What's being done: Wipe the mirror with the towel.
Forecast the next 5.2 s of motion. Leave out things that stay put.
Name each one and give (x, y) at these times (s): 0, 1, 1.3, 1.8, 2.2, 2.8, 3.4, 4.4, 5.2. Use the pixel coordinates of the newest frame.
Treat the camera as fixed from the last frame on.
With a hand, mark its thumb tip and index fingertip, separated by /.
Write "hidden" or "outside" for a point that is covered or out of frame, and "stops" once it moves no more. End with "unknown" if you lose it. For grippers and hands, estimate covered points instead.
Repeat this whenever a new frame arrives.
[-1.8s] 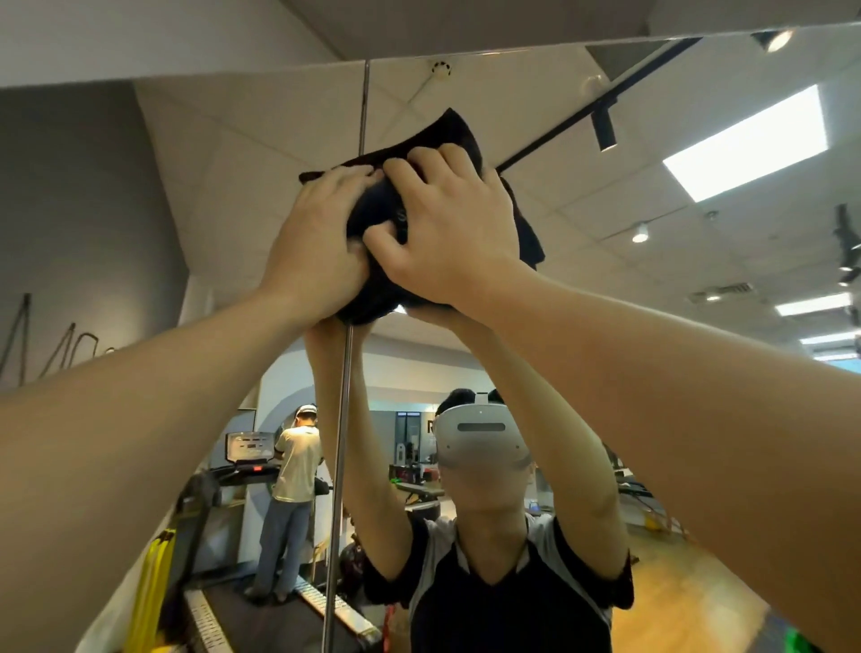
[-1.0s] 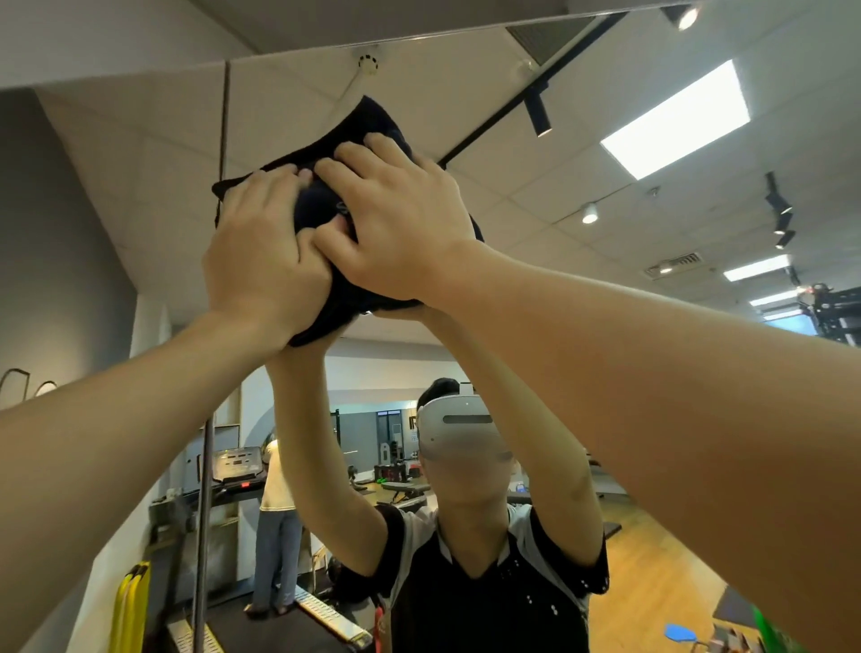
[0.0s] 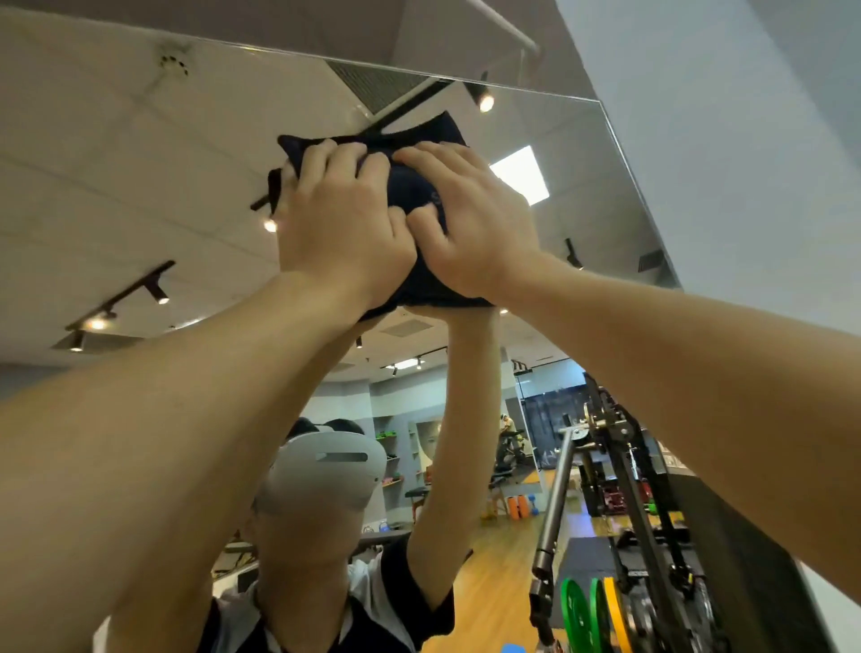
dark navy towel: (393, 213) (616, 222) (643, 252) (605, 285) (461, 295) (85, 301) outside (45, 440) outside
left hand: (394, 205)/(383, 168) (632, 222)/(603, 195) (684, 247)/(630, 218) (610, 289)/(579, 242) (436, 306)/(425, 242) (1, 315)/(34, 225) outside outside/(21, 369) outside
right hand: (425, 198)/(411, 150) (648, 220)/(623, 180) (678, 254)/(648, 211) (620, 296)/(605, 239) (456, 310)/(456, 237) (27, 321)/(83, 222) outside (63, 469)/(78, 350) outside

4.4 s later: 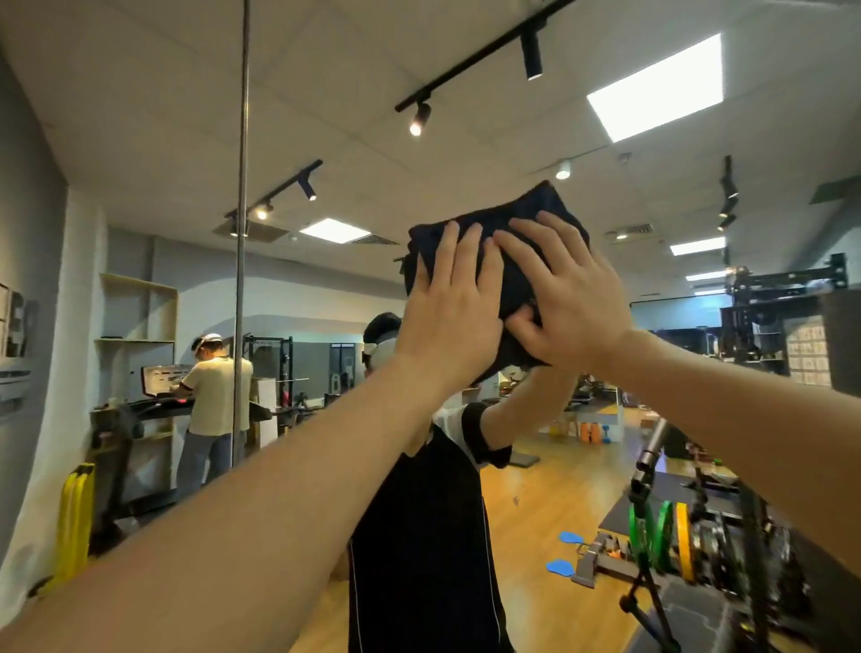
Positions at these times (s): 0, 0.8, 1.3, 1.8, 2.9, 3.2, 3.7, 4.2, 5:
dark navy towel: (495, 276) (479, 358) (779, 235) outside (687, 365) (580, 367) (413, 357) (303, 369) (431, 569)
left hand: (499, 294)/(475, 236) (473, 394)/(446, 334) (767, 270)/(763, 203) outside (667, 381)/(668, 323) (542, 382)/(550, 324) (374, 378)/(383, 322) (247, 413)/(265, 339) outside/(405, 551)
right hand: (505, 293)/(499, 228) (494, 396)/(479, 325) (820, 260)/(783, 199) outside (697, 403)/(696, 324) (573, 405)/(578, 324) (398, 403)/(412, 319) (281, 427)/(296, 340) (443, 620)/(432, 538)

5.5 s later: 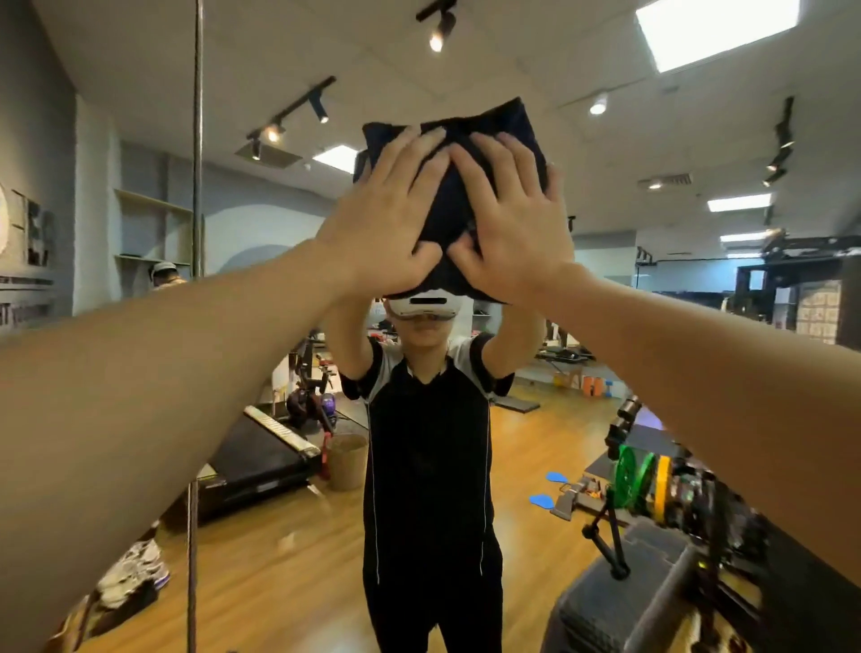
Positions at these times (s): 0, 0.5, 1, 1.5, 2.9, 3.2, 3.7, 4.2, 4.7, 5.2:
dark navy towel: (451, 199) (408, 442) (261, 201) (267, 346) (616, 423) (658, 411) (792, 244) (823, 463) outside (852, 530)
left hand: (434, 239)/(436, 154) (372, 511)/(384, 421) (209, 250)/(216, 155) (248, 425)/(232, 335) (607, 478)/(610, 402) (648, 469)/(649, 394) (788, 293)/(786, 230) (816, 497)/(820, 446) outside (838, 558)/(853, 510)
right hand: (457, 227)/(466, 152) (402, 504)/(406, 421) (240, 230)/(243, 155) (260, 408)/(257, 335) (626, 471)/(634, 405) (676, 447)/(671, 387) (804, 291)/(806, 230) (825, 504)/(827, 439) outside (853, 579)/outside

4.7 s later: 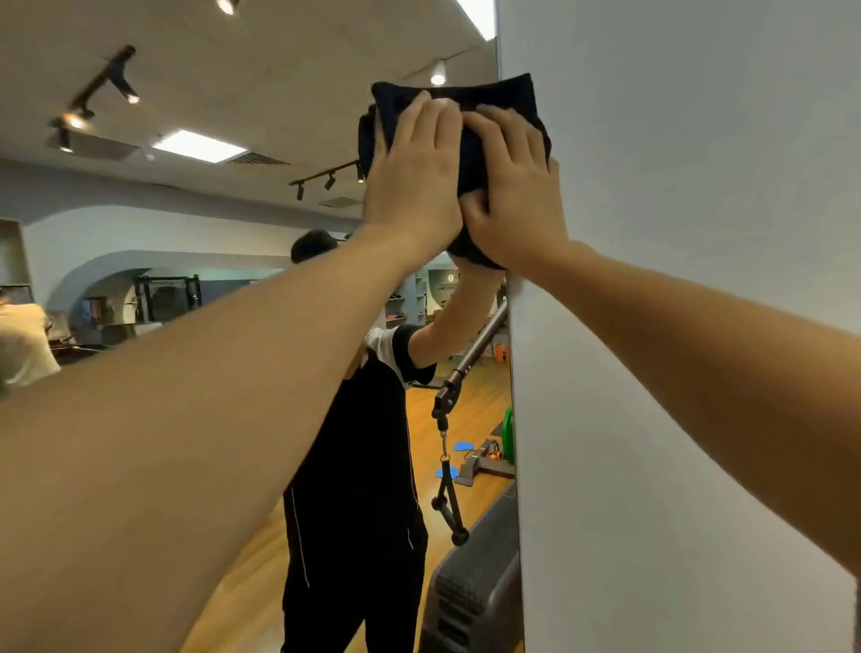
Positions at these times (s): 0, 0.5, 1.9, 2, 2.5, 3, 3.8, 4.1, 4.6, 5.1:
dark navy towel: (457, 164) (471, 487) outside outside outside outside outside (400, 541) outside outside
left hand: (446, 196)/(449, 131) (459, 519)/(464, 469) outside outside outside outside/(34, 625) outside (391, 565)/(385, 521) outside outside
right hand: (469, 201)/(472, 134) (474, 536)/(484, 463) outside outside outside outside/(59, 614) outside (410, 557)/(399, 508) outside/(466, 640) outside

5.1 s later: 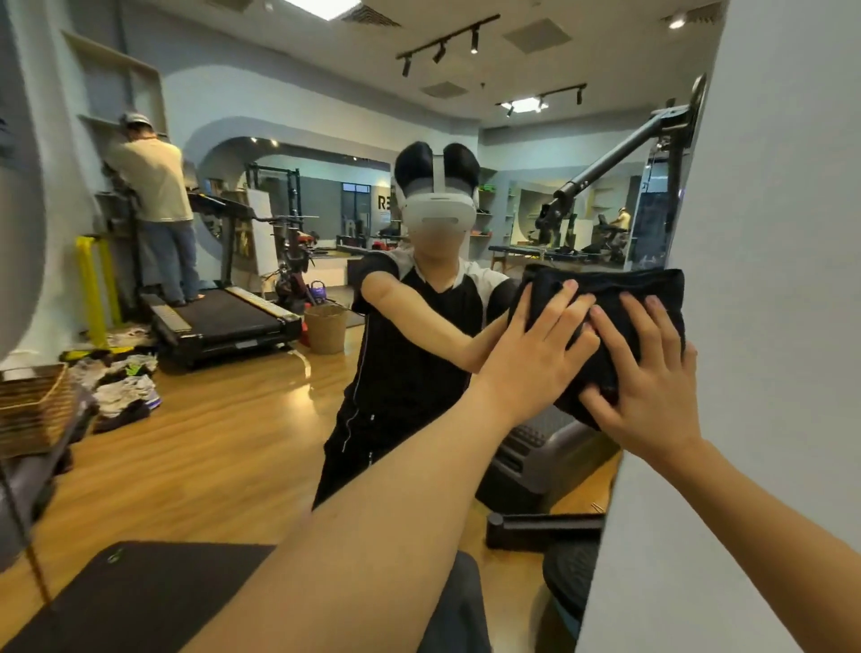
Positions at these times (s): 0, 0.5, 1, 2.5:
dark navy towel: (597, 339) (355, 323) (73, 286) (330, 401)
left hand: (571, 355)/(580, 327) (309, 324)/(321, 304) (48, 309)/(42, 270) (303, 410)/(315, 367)
right hand: (585, 375)/(603, 306) (322, 355)/(339, 284) (63, 333)/(59, 258) (320, 411)/(329, 356)

